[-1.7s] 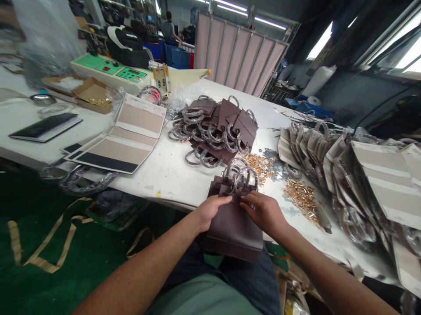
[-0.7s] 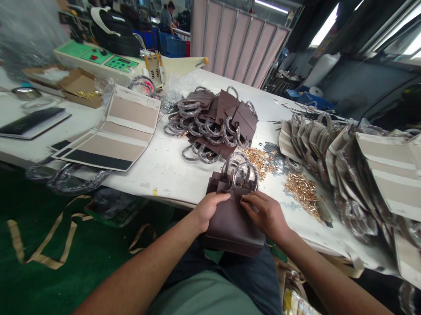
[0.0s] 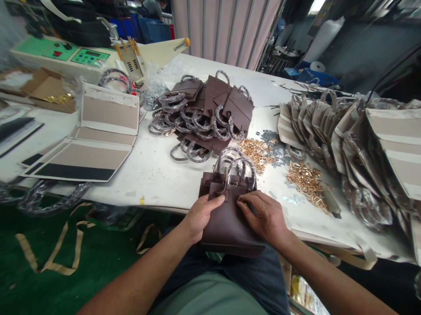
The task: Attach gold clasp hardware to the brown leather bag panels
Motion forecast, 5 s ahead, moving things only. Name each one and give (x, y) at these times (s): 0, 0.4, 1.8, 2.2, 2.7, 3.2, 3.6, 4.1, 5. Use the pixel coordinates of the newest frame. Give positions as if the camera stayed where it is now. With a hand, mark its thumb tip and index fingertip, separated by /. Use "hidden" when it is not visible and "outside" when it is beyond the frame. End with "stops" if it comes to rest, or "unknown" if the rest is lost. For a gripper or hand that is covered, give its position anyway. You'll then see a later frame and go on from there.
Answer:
brown leather handbag: (230, 217) (229, 217) (232, 214) (230, 214) (229, 212) (229, 212) (231, 213) (227, 233) (234, 223)
left hand: (225, 197)/(230, 195) (227, 197)/(231, 196) (227, 205)/(232, 197) (226, 197)/(231, 192) (224, 195)/(231, 191) (226, 196)/(231, 193) (227, 194)/(233, 191) (227, 222)/(233, 206) (218, 188)/(211, 196)
right hand: (242, 203)/(239, 201) (241, 201)/(236, 199) (245, 205)/(242, 201) (244, 205)/(240, 200) (242, 204)/(239, 200) (240, 198)/(242, 196) (240, 197)/(240, 194) (242, 220)/(242, 203) (303, 189)/(301, 192)

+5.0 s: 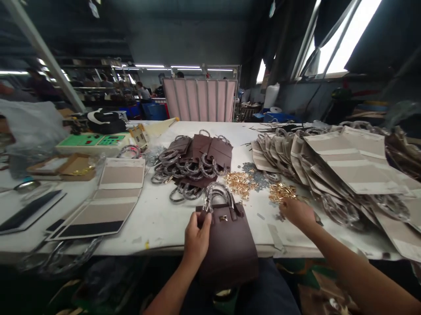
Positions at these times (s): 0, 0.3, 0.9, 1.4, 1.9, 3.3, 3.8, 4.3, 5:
brown leather handbag: (226, 242) (229, 243) (218, 241) (216, 243) (214, 243) (217, 239) (221, 239) (235, 241) (245, 239)
small gold clasp piece: hidden (253, 218) (223, 217) (219, 219) (208, 222) (206, 220) (210, 218) (220, 225) hidden
left hand: (209, 215)/(205, 223) (203, 215)/(203, 215) (194, 217)/(202, 216) (194, 217)/(201, 216) (194, 218)/(201, 216) (200, 219)/(203, 216) (203, 214)/(203, 213) (212, 217)/(212, 215) (237, 220)/(247, 195)
right hand: (284, 205)/(285, 208) (252, 221)/(254, 224) (222, 219)/(228, 218) (218, 223)/(223, 219) (210, 225)/(209, 221) (211, 225)/(206, 220) (234, 221)/(233, 213) (246, 221)/(253, 201) (254, 213)/(255, 199)

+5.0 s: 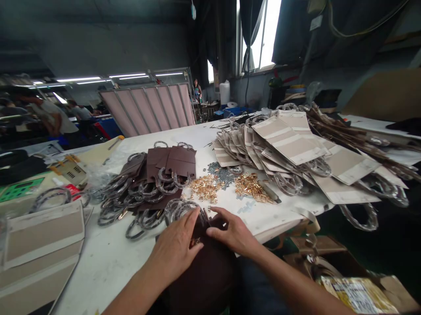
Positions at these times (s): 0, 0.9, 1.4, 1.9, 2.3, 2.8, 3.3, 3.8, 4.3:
brown leather handbag: (207, 262) (201, 270) (200, 274) (200, 267) (191, 276) (198, 271) (200, 269) (202, 270) (199, 275)
left hand: (198, 241)/(202, 210) (207, 239)/(201, 231) (208, 232)/(208, 218) (211, 233)/(209, 230) (217, 228)/(218, 217) (205, 233)/(204, 217) (207, 238)/(206, 219) (206, 232)/(205, 220) (204, 231)/(203, 222)
right hand: (213, 226)/(214, 209) (248, 209)/(246, 209) (237, 228)/(236, 228) (231, 231)/(230, 226) (203, 247)/(204, 243) (213, 224)/(215, 227) (217, 229)/(215, 225) (217, 230)/(214, 226) (218, 235)/(214, 230)

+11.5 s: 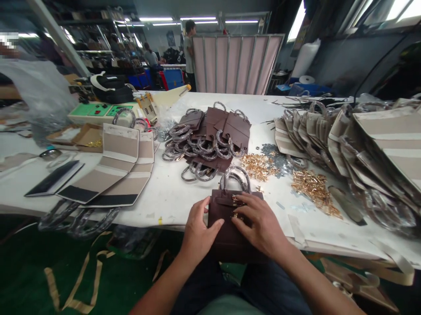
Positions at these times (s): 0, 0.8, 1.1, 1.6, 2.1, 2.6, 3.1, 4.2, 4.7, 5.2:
brown leather handbag: (236, 224) (231, 212) (249, 238) (246, 237) (241, 232) (239, 231) (239, 230) (242, 232) stops
left hand: (216, 217)/(210, 196) (224, 214)/(210, 187) (239, 206)/(230, 197) (231, 202)/(246, 208) (226, 198)/(245, 206) (225, 196)/(245, 205) (226, 196)/(244, 204) (227, 197)/(246, 204) stops
right hand: (235, 215)/(234, 212) (234, 214)/(239, 217) (267, 219)/(265, 221) (263, 224)/(258, 218) (255, 215)/(251, 213) (254, 214)/(245, 207) (254, 213)/(249, 213) (254, 217)/(252, 219) (252, 219)/(250, 218) (250, 218)/(251, 219)

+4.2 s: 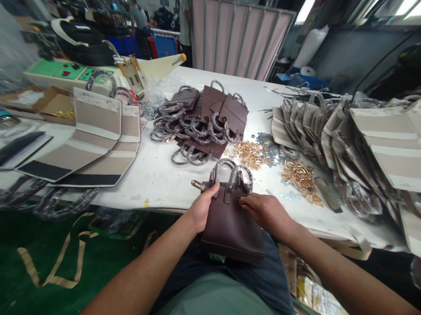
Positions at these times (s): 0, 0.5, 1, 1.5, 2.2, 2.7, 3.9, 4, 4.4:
brown leather handbag: (232, 219) (232, 220) (230, 222) (231, 222) (230, 222) (233, 223) (231, 210) (230, 211) (232, 216)
left hand: (220, 184)/(238, 192) (221, 186)/(239, 193) (221, 186)/(238, 193) (221, 186)/(237, 195) (222, 186)/(236, 195) (227, 195)/(232, 193) (210, 179)/(208, 181) (210, 179)/(210, 183) (206, 183)/(212, 189)
right hand: (245, 205)/(242, 206) (243, 206)/(241, 206) (241, 205)/(241, 207) (239, 204)/(244, 210) (240, 205)/(237, 203) (244, 205)/(241, 195) (314, 194)/(313, 197) (316, 195)/(312, 199) (295, 193)/(288, 196)

